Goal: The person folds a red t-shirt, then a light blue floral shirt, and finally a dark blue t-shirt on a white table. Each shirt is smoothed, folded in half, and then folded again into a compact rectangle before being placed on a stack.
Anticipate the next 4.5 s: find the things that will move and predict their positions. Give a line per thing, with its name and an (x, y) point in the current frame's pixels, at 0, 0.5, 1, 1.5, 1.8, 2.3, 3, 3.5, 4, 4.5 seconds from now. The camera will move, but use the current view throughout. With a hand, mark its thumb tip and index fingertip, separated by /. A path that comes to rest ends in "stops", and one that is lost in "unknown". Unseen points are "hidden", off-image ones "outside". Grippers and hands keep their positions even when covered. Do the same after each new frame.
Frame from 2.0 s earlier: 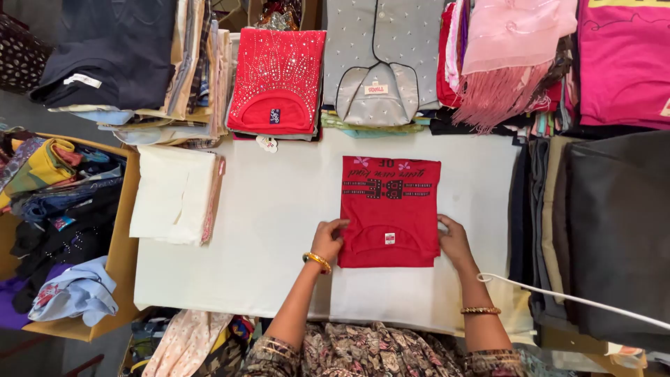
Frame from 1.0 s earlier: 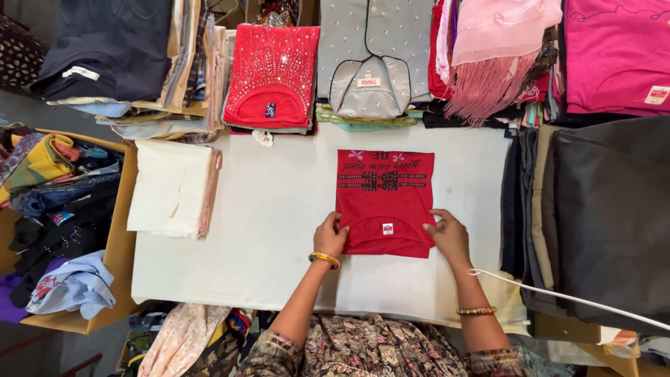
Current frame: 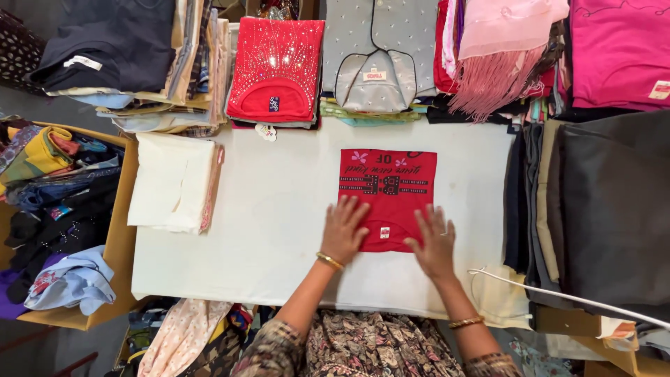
left hand: (365, 227)/(362, 204) (383, 200)/(386, 177) (380, 174)/(381, 151) (381, 173)/(381, 151) (360, 224)/(362, 202) (332, 247)/(336, 224) (346, 228)/(344, 223) (331, 231)/(333, 224) (345, 236)/(334, 221) (350, 234)/(330, 216)
right hand: (404, 238)/(418, 210) (386, 202)/(392, 175) (395, 174)/(408, 149) (397, 173)/(410, 148) (416, 222)/(423, 198) (374, 264)/(376, 238) (368, 231)/(368, 221) (421, 232)/(421, 223) (427, 243)/(435, 235) (422, 244)/(429, 237)

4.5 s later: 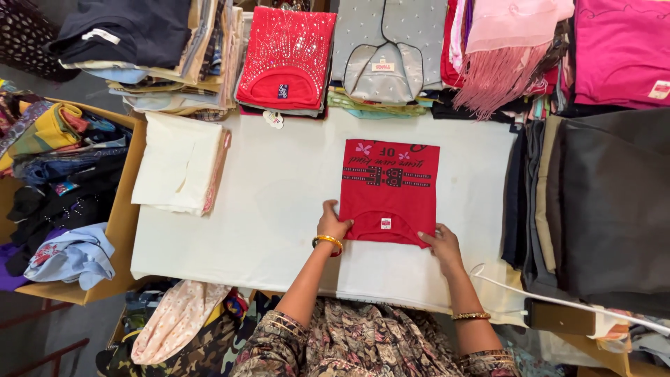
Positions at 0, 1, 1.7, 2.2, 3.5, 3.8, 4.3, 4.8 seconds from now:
red printed t-shirt: (388, 192) (321, 173) (281, 60) (267, 51) (272, 38) (267, 41) (266, 44) (269, 51)
left hand: (350, 220)/(331, 202) (299, 185)/(305, 164) (251, 92)/(237, 69) (270, 81)/(268, 61) (260, 80)/(267, 70) (282, 117)/(288, 99) (292, 110)/(293, 88) (272, 124)/(264, 105)
right hand: (420, 233)/(428, 227) (354, 188)/(349, 163) (319, 99)/(330, 77) (287, 93)/(291, 72) (288, 96)/(283, 67) (308, 99)/(300, 82) (310, 87)/(304, 83) (317, 122)/(309, 113)

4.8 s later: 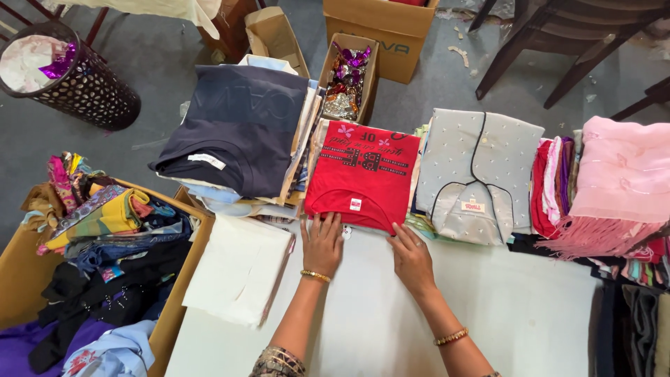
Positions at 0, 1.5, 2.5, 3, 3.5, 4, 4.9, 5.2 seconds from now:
light blue floral shirt: (110, 351) (110, 351) (127, 317) (83, 305) (326, 310) (449, 316) (441, 347) outside
left hand: (344, 237)/(339, 216) (209, 337)/(212, 347) (85, 301)/(85, 300) outside/(3, 300) outside (345, 328)/(333, 295) (260, 345)/(275, 320) outside/(232, 360)
right hand: (396, 247)/(389, 237) (430, 323)/(439, 294) (429, 346)/(449, 305) (429, 337)/(445, 302) (411, 325)/(410, 306) (484, 368)/(512, 358) outside outside

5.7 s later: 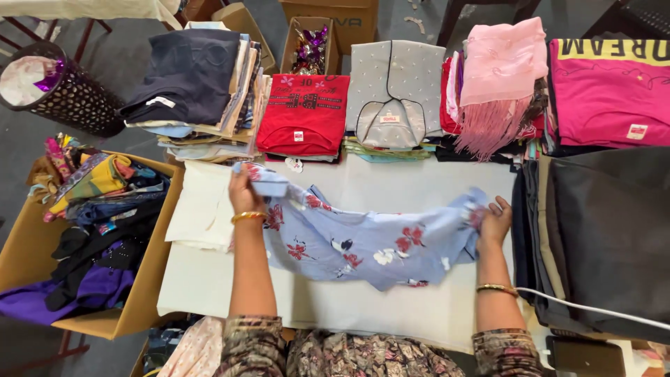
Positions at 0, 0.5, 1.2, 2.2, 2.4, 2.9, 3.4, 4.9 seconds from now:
light blue floral shirt: (361, 241) (358, 222) (366, 217) (379, 211) (378, 216) (377, 222) (378, 229) (376, 231)
left hand: (240, 164)/(243, 165) (256, 172)/(256, 172) (267, 160)/(266, 154) (264, 244)/(260, 237) (264, 251)/(261, 248) (262, 264)/(252, 262) (270, 286)/(259, 278) (293, 208)/(301, 200)
right hand: (487, 212)/(492, 196) (415, 245)/(431, 231) (497, 185)/(492, 181) (487, 271)/(486, 264) (487, 273)/(487, 269) (490, 284)/(487, 279) (482, 311)/(472, 304) (468, 212)/(467, 208)

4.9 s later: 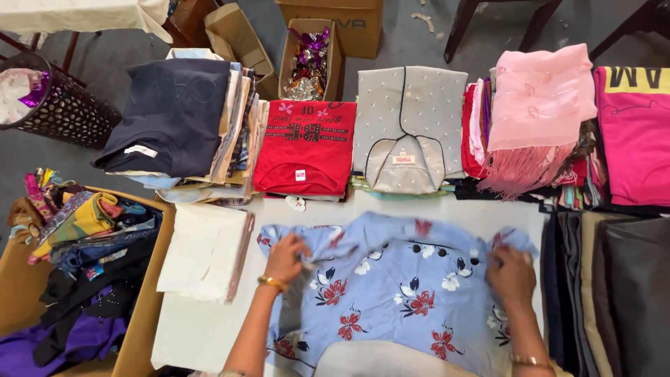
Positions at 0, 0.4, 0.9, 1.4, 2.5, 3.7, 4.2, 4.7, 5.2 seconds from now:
light blue floral shirt: (389, 285) (394, 292) (395, 283) (392, 266) (389, 258) (392, 264) (396, 268) (392, 268) (399, 262)
left hand: (295, 258)/(304, 250) (325, 255)/(322, 231) (288, 217)/(296, 213) (289, 188)/(293, 178) (325, 260)/(316, 237) (302, 342)/(291, 322) (282, 365)/(283, 342) (268, 358)/(275, 353) (289, 299)/(269, 290)
right hand: (493, 261)/(491, 256) (480, 257)/(480, 234) (498, 240)/(499, 232) (493, 207)/(498, 200) (458, 276)/(474, 257) (466, 350)/(459, 328) (494, 359)/(487, 344) (502, 361)/(496, 352) (510, 348)/(509, 334)

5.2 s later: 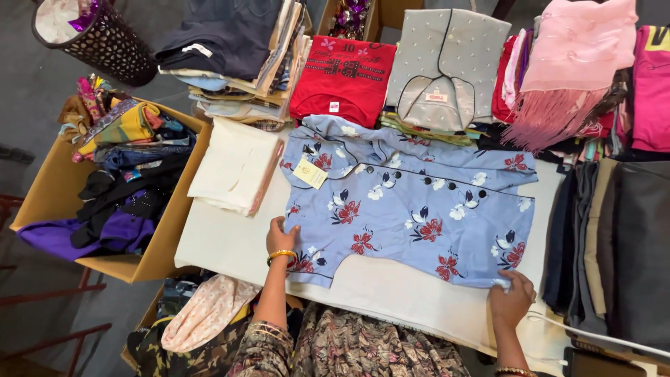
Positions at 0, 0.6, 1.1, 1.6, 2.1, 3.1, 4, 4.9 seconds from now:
light blue floral shirt: (406, 201) (399, 204) (388, 234) (385, 228) (390, 224) (394, 207) (390, 206) (386, 208)
left hand: (299, 227)/(281, 217) (290, 211)/(286, 214) (270, 274)/(268, 276) (313, 162)/(305, 149) (314, 146)/(305, 143) (318, 117)/(309, 114) (382, 192)/(383, 170) (382, 192)/(383, 171)
right hand: (499, 285)/(500, 272) (495, 261)/(510, 241) (484, 313)/(485, 289) (503, 219)/(500, 197) (480, 206)/(474, 181) (509, 176)/(512, 172) (504, 179)/(503, 179) (501, 175)/(505, 167)

